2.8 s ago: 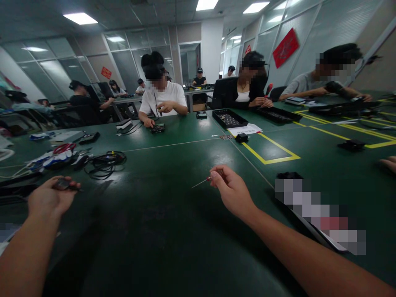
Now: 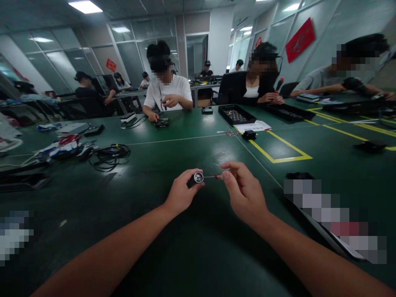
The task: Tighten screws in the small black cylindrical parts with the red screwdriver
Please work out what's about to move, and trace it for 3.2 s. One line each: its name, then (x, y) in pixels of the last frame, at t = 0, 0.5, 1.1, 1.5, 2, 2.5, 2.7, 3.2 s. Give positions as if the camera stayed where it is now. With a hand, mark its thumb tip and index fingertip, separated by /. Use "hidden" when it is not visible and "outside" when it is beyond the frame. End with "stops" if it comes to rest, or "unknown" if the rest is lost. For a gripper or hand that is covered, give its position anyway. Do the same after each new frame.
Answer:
red screwdriver: (218, 177) (216, 174) (222, 170) (223, 167) (220, 172) (216, 175) (215, 175) (219, 174)
right hand: (224, 172)/(218, 170) (224, 170)/(218, 169) (229, 161)/(226, 168) (233, 159)/(228, 164) (227, 168)/(223, 169) (221, 171)/(218, 171) (219, 171)/(216, 172) (222, 169)/(220, 170)

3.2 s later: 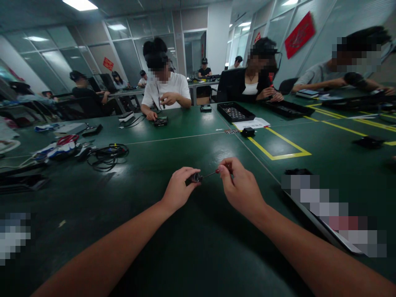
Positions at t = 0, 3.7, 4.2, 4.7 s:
left hand: (198, 182)/(201, 172) (52, 179)/(47, 177) (54, 174)/(50, 172) (57, 177)/(54, 173)

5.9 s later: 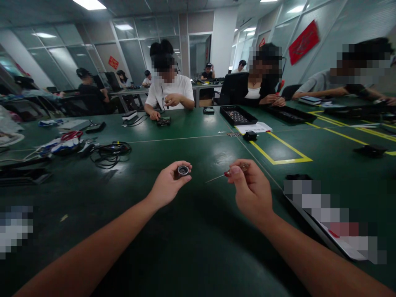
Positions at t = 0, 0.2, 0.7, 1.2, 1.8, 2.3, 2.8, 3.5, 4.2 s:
red screwdriver: (226, 174) (228, 174) (215, 179) (214, 182) (214, 176) (216, 176) (222, 171) (224, 169) (225, 168)
small black cylindrical part: (183, 171) (193, 178) (197, 185) (196, 183) (194, 180) (194, 183) (193, 181) (189, 176) (187, 216)
small round metal insert: hidden hidden hidden hidden hidden hidden (202, 200) (202, 200) (191, 223)
left hand: (191, 178)/(190, 167) (199, 185)/(199, 170) (201, 191)/(204, 179) (200, 188)/(202, 176) (198, 186)/(200, 175) (199, 187)/(201, 176) (196, 185)/(198, 173) (192, 181)/(195, 169) (191, 236)/(198, 221)
right hand: (231, 167)/(227, 168) (235, 169)/(230, 168) (219, 177)/(217, 174) (219, 178)/(215, 180) (221, 173)/(217, 173) (220, 171)/(217, 173) (229, 161)/(225, 168) (234, 162)/(229, 167) (236, 161)/(230, 166)

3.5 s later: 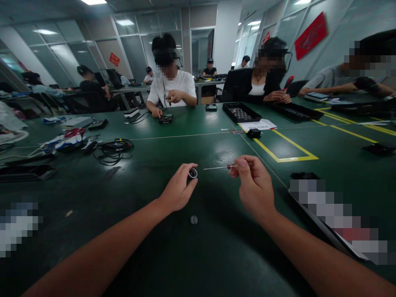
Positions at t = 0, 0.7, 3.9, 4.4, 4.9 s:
red screwdriver: (229, 167) (230, 166) (224, 172) stops
small black cylindrical part: (192, 173) (190, 213) hidden hidden hidden
left hand: (195, 179)/(198, 166) (195, 233)/(201, 218) (51, 173)/(47, 167) (53, 173)/(50, 166) unknown
right hand: (239, 159)/(233, 164) (241, 158)/(235, 163) (229, 162)/(226, 170) stops

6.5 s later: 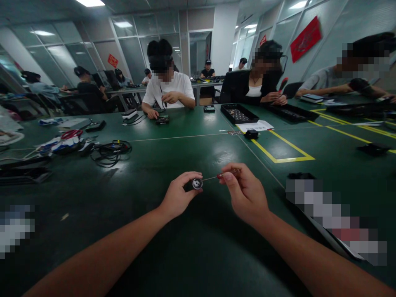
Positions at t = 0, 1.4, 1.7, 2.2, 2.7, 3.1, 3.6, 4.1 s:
right hand: (224, 174)/(220, 172) (224, 175)/(218, 172) (222, 173)/(218, 167) (224, 172)/(218, 168) (222, 171)/(216, 176) (220, 173)/(216, 174) (227, 163)/(222, 169) (225, 166)/(220, 171)

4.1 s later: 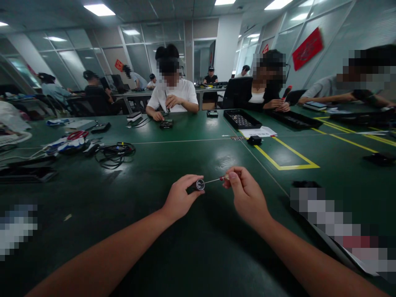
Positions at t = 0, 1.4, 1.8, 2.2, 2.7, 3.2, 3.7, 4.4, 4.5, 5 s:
left hand: (202, 191)/(204, 178) (202, 192)/(206, 179) (202, 193)/(205, 180) (203, 193)/(206, 180) (199, 187)/(203, 173) (201, 190)/(206, 177) (200, 191)/(207, 179) (200, 189)/(205, 177) (200, 189)/(204, 176) (198, 184)/(201, 169)
right hand: (230, 171)/(225, 176) (225, 176)/(221, 174) (228, 174)/(225, 171) (227, 174)/(224, 172) (233, 166)/(231, 172) (229, 173)/(224, 176) (222, 178)/(219, 180) (226, 179)/(223, 180) (226, 178)/(223, 180) (228, 173)/(226, 176)

